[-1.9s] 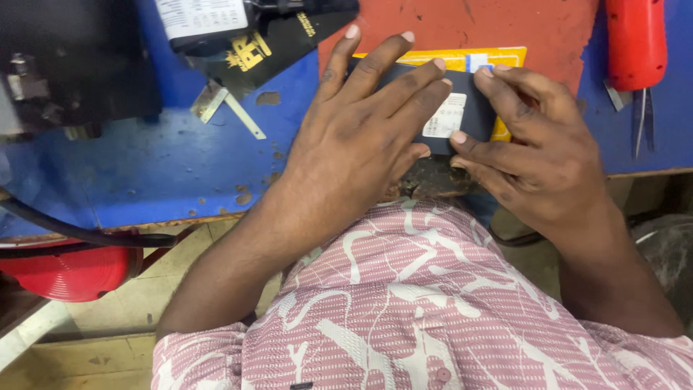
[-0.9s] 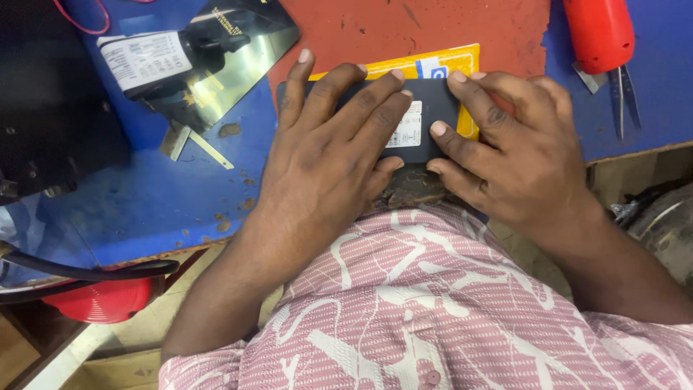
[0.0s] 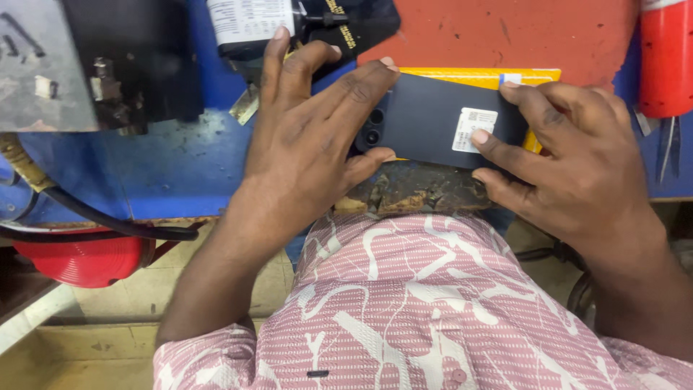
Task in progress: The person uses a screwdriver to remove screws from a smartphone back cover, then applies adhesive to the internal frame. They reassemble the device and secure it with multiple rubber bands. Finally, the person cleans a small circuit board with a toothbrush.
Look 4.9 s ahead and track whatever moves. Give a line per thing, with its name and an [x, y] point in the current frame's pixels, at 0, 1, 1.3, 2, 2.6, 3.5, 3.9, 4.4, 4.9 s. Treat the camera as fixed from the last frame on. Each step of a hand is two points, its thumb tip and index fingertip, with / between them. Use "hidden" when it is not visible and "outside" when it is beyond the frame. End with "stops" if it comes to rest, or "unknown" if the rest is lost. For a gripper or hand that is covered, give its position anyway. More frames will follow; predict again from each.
dark smartphone: [442, 120] [452, 122] [444, 129] [435, 167] [446, 179] [437, 189] [433, 201] [389, 128] [339, 139]
left hand: [385, 158]/[388, 67] [370, 172]/[372, 159] [353, 171]/[344, 155] [359, 154]/[372, 115] [381, 201]/[388, 171] [377, 204]/[374, 187] [409, 222]/[384, 212] [263, 170]/[286, 84] [329, 138]/[327, 103]
right hand: [483, 179]/[485, 141] [487, 185]/[493, 141] [480, 182]/[484, 143] [490, 145]/[477, 144] [495, 174]/[522, 150] [477, 189]/[499, 162] [448, 205]/[455, 178] [413, 229]/[408, 224] [408, 190]/[424, 124]

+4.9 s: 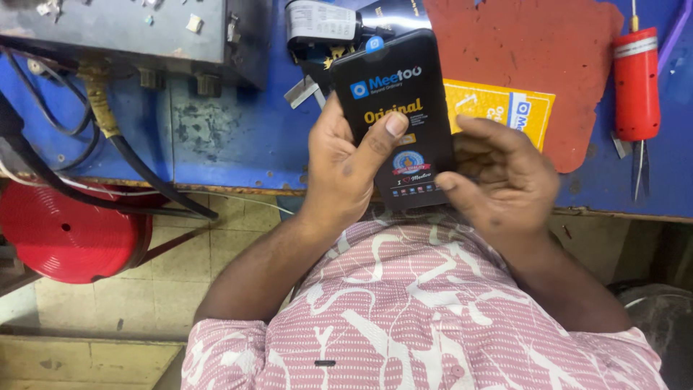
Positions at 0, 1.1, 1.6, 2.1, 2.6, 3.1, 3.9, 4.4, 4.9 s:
dark smartphone: [396, 125] [387, 138] [359, 163] [345, 165] [413, 173] [310, 60] [453, 120] [465, 169] [422, 130]
yellow-green rubber band: hidden hidden hidden hidden [536, 101] [391, 94] [472, 129] [499, 167] [449, 120]
left hand: [397, 118]/[394, 91] [383, 102]/[400, 72] [363, 134]/[378, 96] [358, 144]/[368, 105] [425, 176]/[429, 147] [239, 22]/[225, 3] [477, 108]/[487, 53] [491, 169]/[495, 134] [433, 101]/[423, 62]
right hand: [446, 177]/[469, 120] [428, 178]/[444, 136] unknown

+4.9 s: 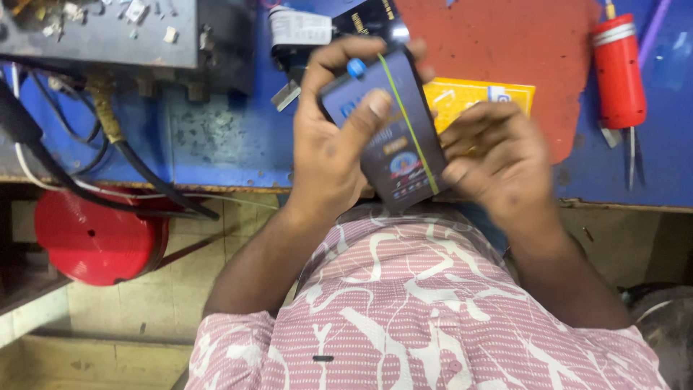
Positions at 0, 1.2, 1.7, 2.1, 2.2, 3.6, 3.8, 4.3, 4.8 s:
dark smartphone: [384, 132] [316, 157] [316, 153] [314, 151] [312, 149] [217, 87] [224, 114] [351, 145] [399, 179]
yellow-green rubber band: [408, 121] [304, 165] [303, 159] [301, 154] [299, 153] [192, 117] [202, 152] [326, 143] [386, 168]
green rubber band: hidden hidden hidden hidden outside [410, 140] [409, 125] [398, 140] [428, 171]
left hand: [390, 104]/[380, 69] [324, 144]/[338, 118] [325, 141]/[337, 114] [324, 136]/[337, 104] [322, 134]/[329, 87] [83, 34]/[107, 41] [77, 54]/[173, 48] [367, 144]/[352, 69] [409, 186]/[410, 145]

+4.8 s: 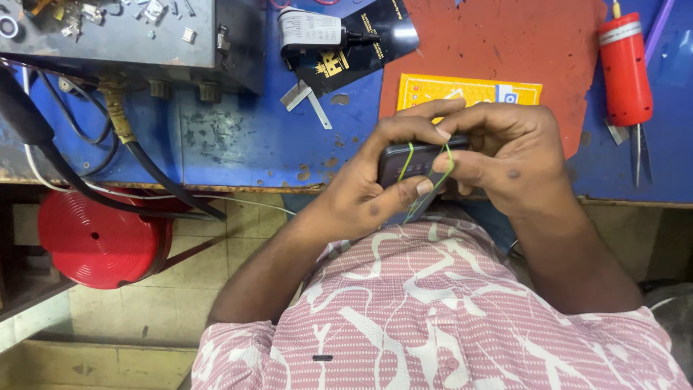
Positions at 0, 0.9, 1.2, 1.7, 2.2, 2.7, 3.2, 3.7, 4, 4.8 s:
dark smartphone: [417, 175] [354, 179] [337, 170] [377, 166] [340, 172] [399, 183] [369, 180] [401, 171] [390, 167] [404, 169]
yellow-green rubber band: [406, 165] [337, 163] [320, 161] [363, 157] [318, 158] [328, 165] [341, 174] [389, 165] [362, 166] [380, 185]
green rubber band: [446, 168] [363, 166] [346, 166] [391, 147] [352, 152] [368, 157] [388, 164] [426, 154] [410, 152] [403, 192]
yellow-green rubber band: hidden hidden outside [481, 117] [456, 157] [371, 192] [451, 163] [425, 170] [461, 148] [430, 135]
left hand: [429, 183]/[430, 141] [363, 164]/[373, 129] [346, 155]/[343, 86] [389, 170]/[403, 128] [368, 172]/[385, 153] [389, 190]/[394, 148] [404, 202]/[421, 164] [416, 190]/[430, 157] [428, 194]/[444, 153] [380, 121]/[434, 88]

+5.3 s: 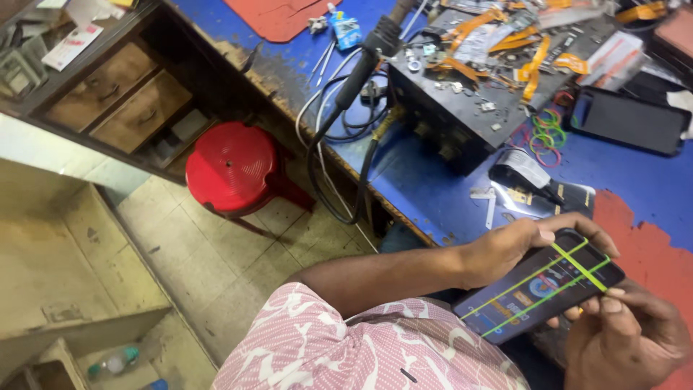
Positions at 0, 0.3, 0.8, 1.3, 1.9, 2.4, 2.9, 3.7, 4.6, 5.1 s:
dark smartphone: [538, 287] [539, 275] [575, 301] [511, 245] [544, 262] [557, 284] [567, 298] [582, 297] [574, 307] [599, 313]
yellow-green rubber band: [525, 281] [526, 268] [570, 319] [528, 251] [562, 270] [576, 292] hidden hidden hidden [640, 327]
green rubber band: [545, 299] [553, 286] [552, 291] [502, 235] [534, 250] [547, 270] hidden hidden hidden [586, 302]
yellow-green rubber band: [579, 268] [568, 243] [516, 313] [490, 281] [514, 293] [526, 309] hidden hidden hidden hidden
green rubber band: hidden hidden hidden hidden hidden outside [561, 315] [564, 297] [559, 309] [606, 324]
green rubber band: hidden hidden hidden hidden hidden [609, 307] hidden hidden hidden [637, 342]
left hand: [556, 234]/[593, 256] [536, 208]/[586, 237] [544, 248]/[593, 259] [523, 243]/[547, 245] [554, 262]/[582, 229] [573, 293]/[599, 290] [560, 313]/[583, 292] [566, 306]/[596, 283] [561, 316]/[593, 298] [595, 329]/[634, 318]
right hand: [611, 307]/[611, 313] [611, 310]/[612, 296] [581, 306]/[601, 283] unknown

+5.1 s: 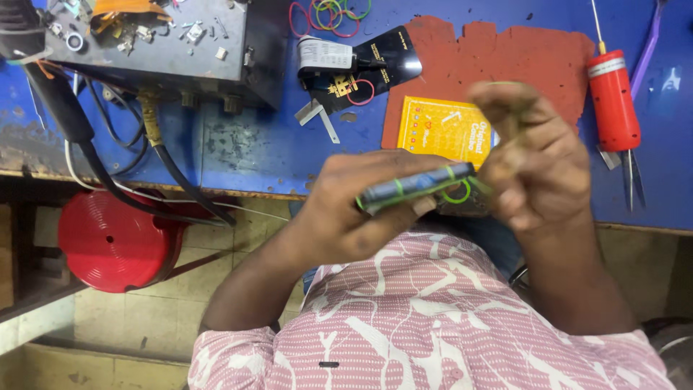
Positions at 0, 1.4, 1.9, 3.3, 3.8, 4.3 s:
dark smartphone: [415, 190] [390, 165] [373, 156] [401, 157] [397, 176] [404, 177]
yellow-green rubber band: [452, 175] hidden [373, 160] hidden hidden [373, 178]
green rubber band: [398, 188] hidden hidden hidden hidden [423, 172]
green rubber band: [433, 190] [383, 165] [324, 150] hidden hidden hidden
green rubber band: [457, 192] [449, 150] [430, 165] [434, 154] [563, 117] [477, 186]
left hand: [422, 207]/[441, 172] [397, 180]/[408, 131] [360, 173]/[359, 114] [403, 186]/[406, 138] [402, 195]/[411, 150] [412, 210]/[421, 187]
right hand: [553, 150]/[523, 130] [463, 151]/[453, 154] [419, 171]/[436, 149] [446, 266]/[433, 185] [617, 136]/[559, 119] [543, 183]/[539, 194]

